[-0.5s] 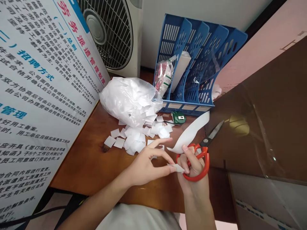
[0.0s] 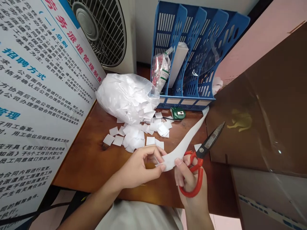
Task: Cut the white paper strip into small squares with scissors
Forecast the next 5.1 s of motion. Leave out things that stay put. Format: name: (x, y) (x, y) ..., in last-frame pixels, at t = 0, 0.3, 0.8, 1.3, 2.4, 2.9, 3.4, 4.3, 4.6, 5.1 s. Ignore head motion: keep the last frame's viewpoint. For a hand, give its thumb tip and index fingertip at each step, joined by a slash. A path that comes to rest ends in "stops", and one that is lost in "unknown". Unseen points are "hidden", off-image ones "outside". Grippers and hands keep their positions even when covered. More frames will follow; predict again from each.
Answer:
red-handled scissors: (201, 155) (192, 159) (193, 162) (195, 163) hidden (173, 179) (174, 180) (173, 179) (174, 180) (173, 182)
long white paper strip: (185, 143) (184, 144) (185, 142) (185, 143) (181, 143) (180, 141) (180, 140) stops
left hand: (167, 167)/(162, 167) (165, 165)/(158, 163) (167, 162)/(166, 158) (166, 159)/(166, 156) (160, 156)/(160, 155) stops
right hand: (178, 157)/(186, 166) (170, 161)/(179, 169) (168, 164)/(180, 170) (170, 161)/(181, 169) unknown

